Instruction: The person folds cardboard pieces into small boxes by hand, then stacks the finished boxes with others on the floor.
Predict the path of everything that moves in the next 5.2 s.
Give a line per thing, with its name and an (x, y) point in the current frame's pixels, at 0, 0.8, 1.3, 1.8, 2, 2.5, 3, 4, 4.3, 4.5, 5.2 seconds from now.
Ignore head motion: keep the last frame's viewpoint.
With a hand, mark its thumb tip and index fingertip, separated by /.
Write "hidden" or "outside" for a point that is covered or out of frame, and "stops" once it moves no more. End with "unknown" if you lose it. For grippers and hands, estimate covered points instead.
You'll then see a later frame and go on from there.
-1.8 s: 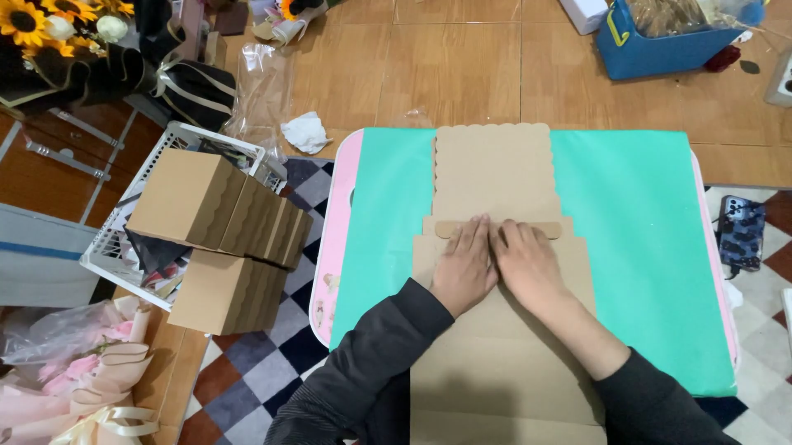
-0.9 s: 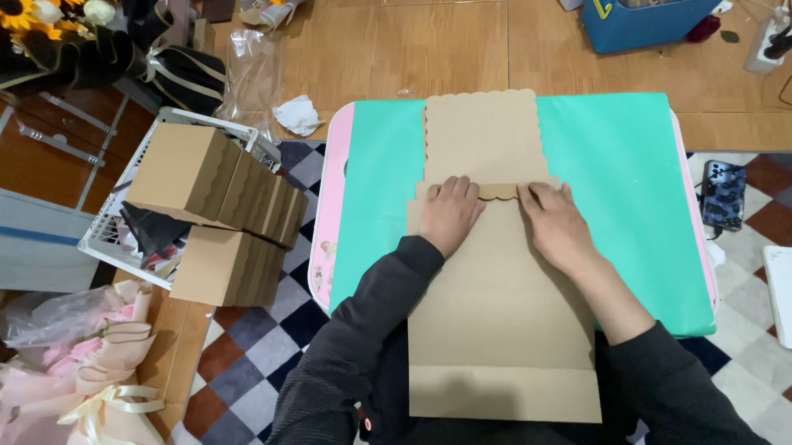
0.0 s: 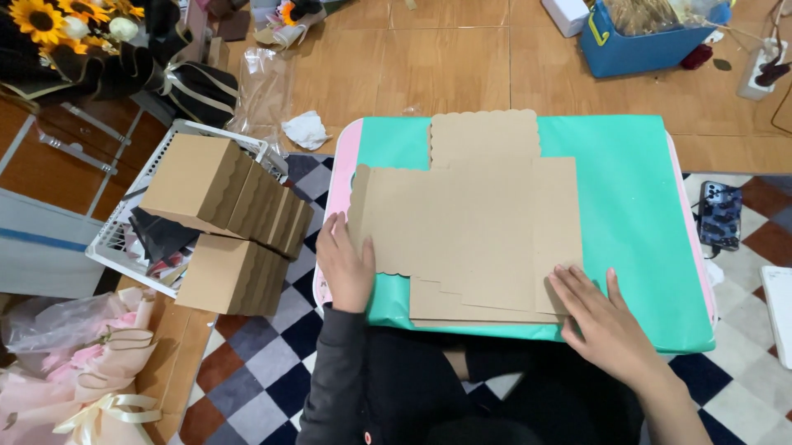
left hand: (365, 238)/(341, 215) (501, 325)/(518, 281) (551, 293)/(520, 266) (544, 281)/(529, 264) (543, 280)/(530, 265) (490, 337)/(499, 274) (488, 308)/(486, 258) (530, 329)/(511, 262) (501, 316)/(498, 266) (477, 303)/(481, 263) (437, 302)/(441, 270)
right hand: (564, 323)/(550, 276) (561, 307)/(558, 269) (550, 265)/(571, 249) (552, 279)/(577, 241) (557, 278)/(580, 245) (530, 304)/(525, 280) (522, 286)/(522, 287) (514, 261)/(537, 267) (509, 258)/(539, 268) (509, 259)/(542, 267) (495, 277)/(530, 260)

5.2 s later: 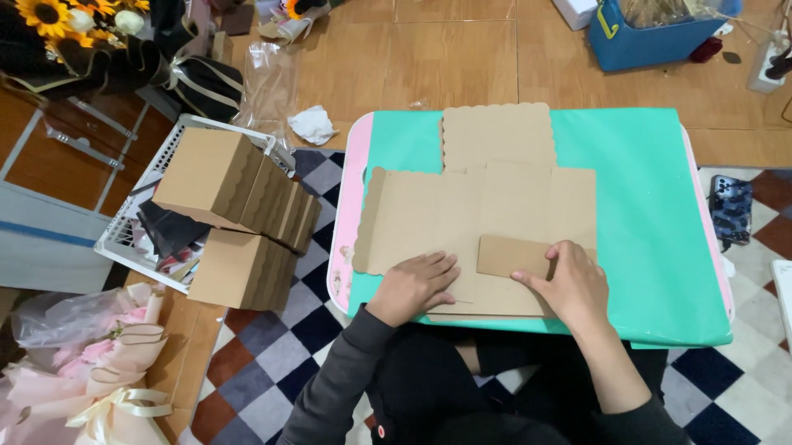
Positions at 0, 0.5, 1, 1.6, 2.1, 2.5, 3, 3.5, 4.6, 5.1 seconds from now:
brown cardboard box blank with scalloped edges: (479, 231) (514, 239) (510, 240) (511, 237) (512, 238) (527, 241) (538, 246) (533, 243) stops
left hand: (459, 302)/(462, 269) (493, 333)/(489, 279) (505, 308)/(487, 280) (495, 281)/(494, 266) (491, 294)/(476, 261) (454, 335)/(454, 275) (431, 319)/(439, 284) (449, 317)/(435, 296) (446, 282)/(432, 254) (422, 306)/(417, 300)
right hand: (516, 276)/(552, 258) (515, 341)/(518, 286) (511, 291)/(519, 273) (506, 289)/(525, 264) (503, 295)/(525, 265) (513, 296)/(534, 268) (494, 316)/(495, 296) (476, 300)/(479, 289) (466, 288)/(489, 281) (465, 289)/(488, 283)

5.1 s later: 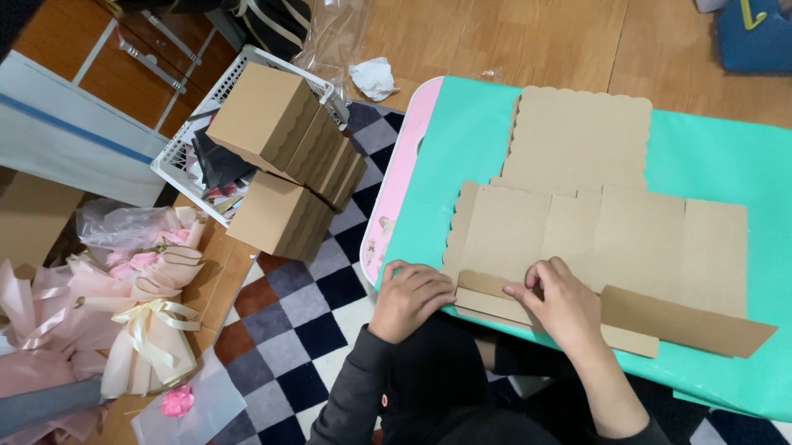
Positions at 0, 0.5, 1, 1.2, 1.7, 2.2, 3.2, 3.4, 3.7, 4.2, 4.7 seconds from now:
brown cardboard box blank with scalloped edges: (594, 260) (595, 259) (596, 258) (593, 253) (588, 265) (577, 228) (590, 216) (587, 216) (586, 230) (578, 231) (573, 234)
left hand: (456, 297)/(452, 289) (461, 271)/(437, 249) (464, 274)/(449, 273) (465, 274)/(448, 274) (450, 250)/(427, 215) (592, 319)/(533, 242) (602, 288)/(582, 238) (597, 292)/(584, 243) (595, 319)/(586, 268) (608, 318)/(586, 266) (595, 327)/(591, 279)
right hand: (506, 289)/(532, 288) (503, 288)/(531, 287) (486, 288)/(520, 282) (482, 288)/(514, 264) (510, 328)/(535, 274) (700, 309)/(711, 303) (584, 328)/(596, 293) (656, 292)/(682, 274) (634, 299)/(678, 289) (562, 326)/(594, 274) (627, 259)/(636, 267)

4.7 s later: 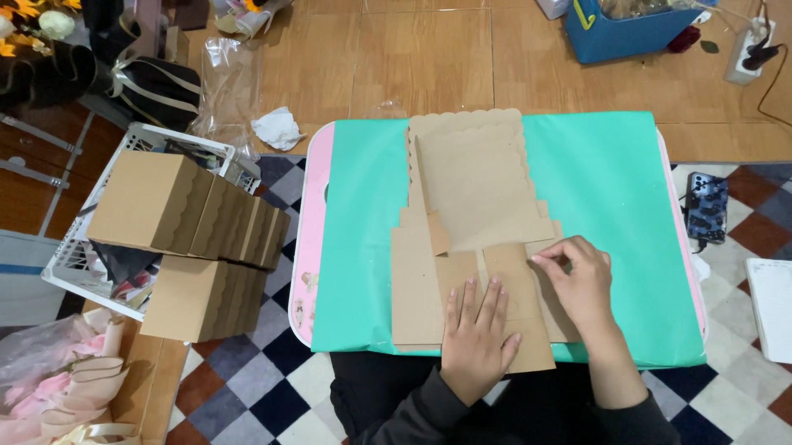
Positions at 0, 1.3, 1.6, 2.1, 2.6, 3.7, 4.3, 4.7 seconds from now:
brown cardboard box blank with scalloped edges: (483, 247) (506, 297) (508, 295) (498, 299) (495, 288) (491, 295) (495, 317) (492, 317)
left hand: (521, 333)/(506, 288) (552, 401)/(522, 343) (507, 319)/(451, 257) (520, 336)/(493, 283) (530, 340)/(523, 289) (539, 349)/(520, 298) (483, 301)/(446, 244) (516, 308)/(479, 249)
right hand: (535, 258)/(544, 264) (551, 299)/(568, 279) (534, 295)/(578, 272) (532, 288)/(547, 259) (524, 286)/(518, 271) (534, 268)/(545, 248) (499, 261)/(546, 229) (502, 258)/(541, 224)

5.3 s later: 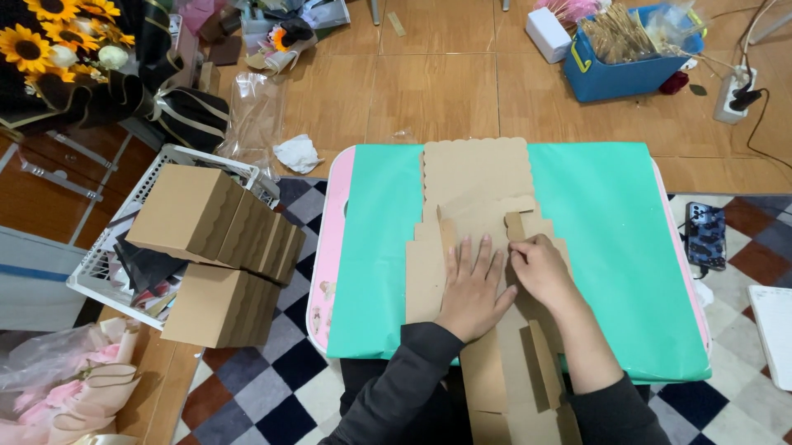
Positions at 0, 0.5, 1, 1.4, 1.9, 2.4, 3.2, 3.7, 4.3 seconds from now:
left hand: (518, 287)/(499, 253) (529, 286)/(519, 255) (528, 287)/(519, 249) (531, 287)/(520, 255) (538, 283)/(520, 257) (532, 282)/(514, 246) stops
right hand: (512, 252)/(510, 247) (527, 232)/(532, 227) (522, 211)/(529, 218) (531, 250)/(537, 249) (531, 220)/(540, 206) (507, 211)/(514, 202) (506, 207)/(519, 206) (511, 207)/(521, 207) (531, 232)/(543, 227)

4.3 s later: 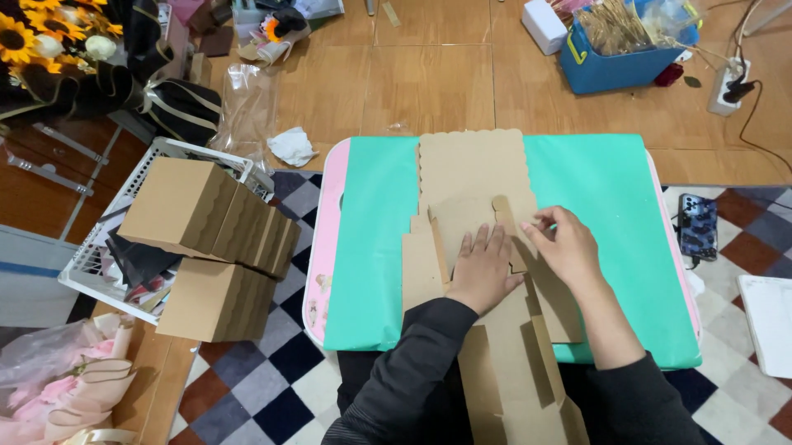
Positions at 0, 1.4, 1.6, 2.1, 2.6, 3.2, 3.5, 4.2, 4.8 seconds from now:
brown cardboard box blank with scalloped edges: (497, 319) (487, 291) (497, 262) (497, 256) (496, 252) (493, 247) (492, 249) stops
left hand: (521, 276)/(507, 236) (433, 327)/(429, 282) (433, 303)/(425, 260) (445, 315)/(441, 298) (455, 329)/(448, 313) (489, 329)/(482, 340) (487, 329)/(485, 350) (477, 328)/(480, 356) (476, 330)/(473, 353)
right hand: (525, 226)/(536, 221) (568, 344)/(565, 290) (586, 305)/(581, 270) (475, 396)/(490, 372) (477, 327)/(482, 308) (513, 326)/(506, 327) (518, 334)/(511, 340) (503, 332)/(512, 355) (495, 334)/(508, 354)

